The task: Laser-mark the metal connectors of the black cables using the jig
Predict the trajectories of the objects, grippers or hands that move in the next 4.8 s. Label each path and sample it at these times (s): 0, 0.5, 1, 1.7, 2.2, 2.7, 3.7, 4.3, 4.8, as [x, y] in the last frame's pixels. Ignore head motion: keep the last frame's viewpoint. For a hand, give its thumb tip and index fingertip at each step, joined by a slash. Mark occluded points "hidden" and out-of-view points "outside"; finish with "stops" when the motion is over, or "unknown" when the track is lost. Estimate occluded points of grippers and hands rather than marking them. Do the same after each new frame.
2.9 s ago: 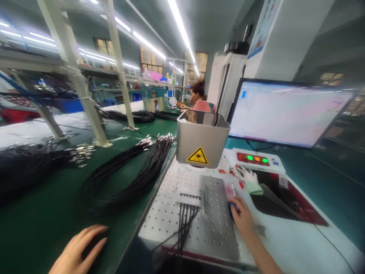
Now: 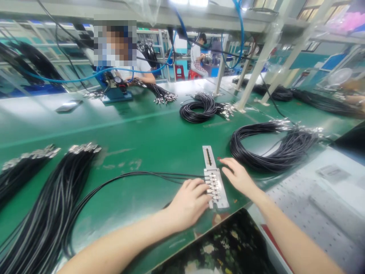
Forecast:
metal jig with hinged slotted lid: [216, 187] [214, 183] [213, 180] [213, 180] [218, 183] stops
bunch of black cables with metal connectors: [137, 174] [142, 174] [152, 173] [153, 172] [155, 172] [165, 204] [159, 212] [160, 213] [167, 208]
left hand: [207, 200]/[210, 196] [199, 176]/[198, 177] [201, 175]/[200, 180] [201, 175]/[201, 179] [203, 175]/[203, 177] [194, 182]/[194, 173] [191, 185]/[192, 178] [192, 184]/[191, 182] [202, 181]/[193, 178]
right hand: [224, 167]/[218, 161] [212, 187]/[211, 175] [208, 188]/[211, 173] [207, 187]/[213, 173] [228, 181]/[223, 171] [224, 193]/[224, 169] [223, 203]/[221, 169] stops

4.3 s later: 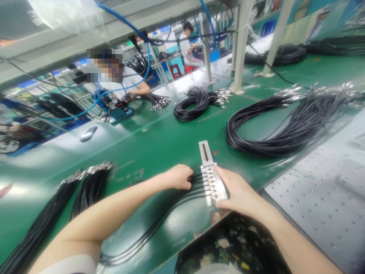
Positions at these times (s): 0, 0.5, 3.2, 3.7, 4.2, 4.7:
bunch of black cables with metal connectors: hidden hidden hidden hidden [249, 137] [253, 127]
left hand: [188, 184]/[187, 182] [193, 181]/[186, 179] [110, 144]/[107, 136] [233, 140]/[233, 141] [239, 143]/[244, 132] [245, 149]/[242, 132]
right hand: [220, 199]/[213, 166] [218, 200]/[213, 165] [238, 139]/[239, 138] [239, 136]/[239, 135] [244, 130]/[247, 132] [246, 120]/[252, 118]

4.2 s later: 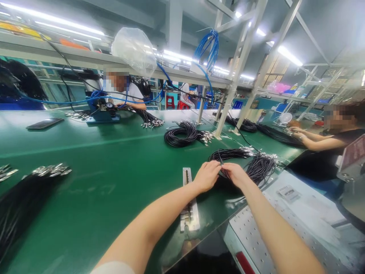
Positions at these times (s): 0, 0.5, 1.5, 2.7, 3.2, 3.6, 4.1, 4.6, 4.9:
bunch of black cables with metal connectors: [224, 172] [227, 165] [201, 214] [145, 143] [218, 184] outside [82, 197] [93, 192] [95, 193]
left hand: [216, 175]/[221, 168] [219, 181]/[219, 167] [218, 164]/[218, 171] unknown
right hand: [221, 166]/[222, 168] [224, 159]/[227, 159] [238, 221]/[234, 197] [251, 173]/[247, 173] [226, 188]/[224, 183] [151, 244]/[145, 242] [185, 216]/[179, 213] [200, 194]/[192, 188] [199, 198]/[189, 196]

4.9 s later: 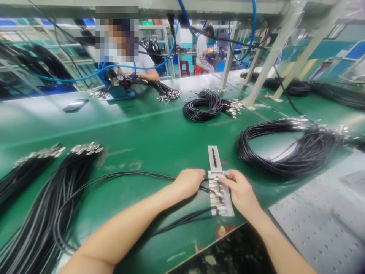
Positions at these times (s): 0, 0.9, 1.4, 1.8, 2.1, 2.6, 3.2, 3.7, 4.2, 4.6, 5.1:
bunch of black cables with metal connectors: [123, 174] [120, 175] [121, 174] [123, 173] [126, 173] [119, 177] [122, 176] [128, 173] [127, 175] [123, 181] [127, 177]
left hand: [202, 176]/[203, 181] [205, 189]/[207, 184] [201, 179]/[201, 182] [203, 182]/[203, 185] [204, 185]/[210, 184] [205, 196]/[204, 191] [206, 186]/[203, 190] [207, 189]/[211, 187] [206, 194]/[210, 190] [200, 201]/[200, 203] [202, 194]/[198, 200]
right hand: [232, 183]/[219, 179] [236, 182]/[223, 177] [238, 184]/[227, 180] [234, 188]/[220, 182] [232, 188]/[220, 183] [240, 188]/[226, 181] [239, 193]/[223, 185] [235, 192]/[223, 189] [235, 192]/[222, 188] [241, 193]/[228, 187] [237, 195]/[224, 192]

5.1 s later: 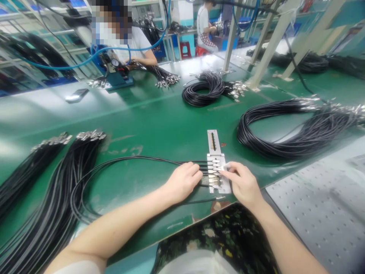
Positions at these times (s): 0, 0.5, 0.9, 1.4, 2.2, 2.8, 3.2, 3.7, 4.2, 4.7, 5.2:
bunch of black cables with metal connectors: [125, 158] [128, 156] [132, 154] [127, 158] [126, 159] [129, 157] [124, 161] [126, 159] [130, 157] stops
left hand: [199, 174]/[196, 180] [202, 175]/[199, 178] [202, 177]/[210, 173] [205, 185]/[203, 183] [205, 180]/[202, 183] [208, 182]/[214, 177] [204, 199]/[201, 199] [202, 182]/[201, 185] [207, 186]/[211, 181] [208, 188]/[215, 182] [212, 187]/[223, 175]
right hand: [234, 175]/[221, 172] [233, 176]/[220, 174] [229, 176]/[220, 175] [240, 174]/[226, 172] [235, 180]/[221, 178] [233, 178]/[222, 178] [244, 183]/[231, 181] [241, 183]/[228, 180] [238, 185]/[223, 182] [238, 183]/[223, 179] [244, 181]/[228, 173]

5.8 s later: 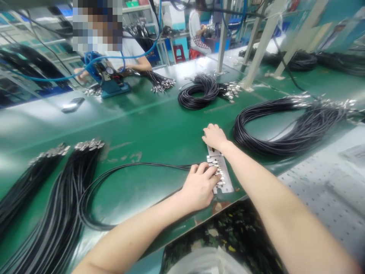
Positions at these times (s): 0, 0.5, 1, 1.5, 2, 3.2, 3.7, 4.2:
metal jig with hinged slotted lid: [220, 171] [221, 176] [221, 173] [341, 210] [352, 216] [356, 221] [350, 217] [354, 220]
bunch of black cables with metal connectors: [131, 164] [125, 167] [127, 169] [280, 220] [320, 241] [324, 246] stops
left hand: [211, 187]/[221, 176] [214, 185]/[222, 177] [212, 163]/[219, 160] [309, 191]/[321, 193] [316, 199]/[323, 202] [320, 204]/[319, 206] stops
right hand: [204, 135]/[204, 132] [219, 157]/[221, 160] [216, 192]/[223, 190] [347, 238]/[355, 239] outside outside outside/[364, 218] outside

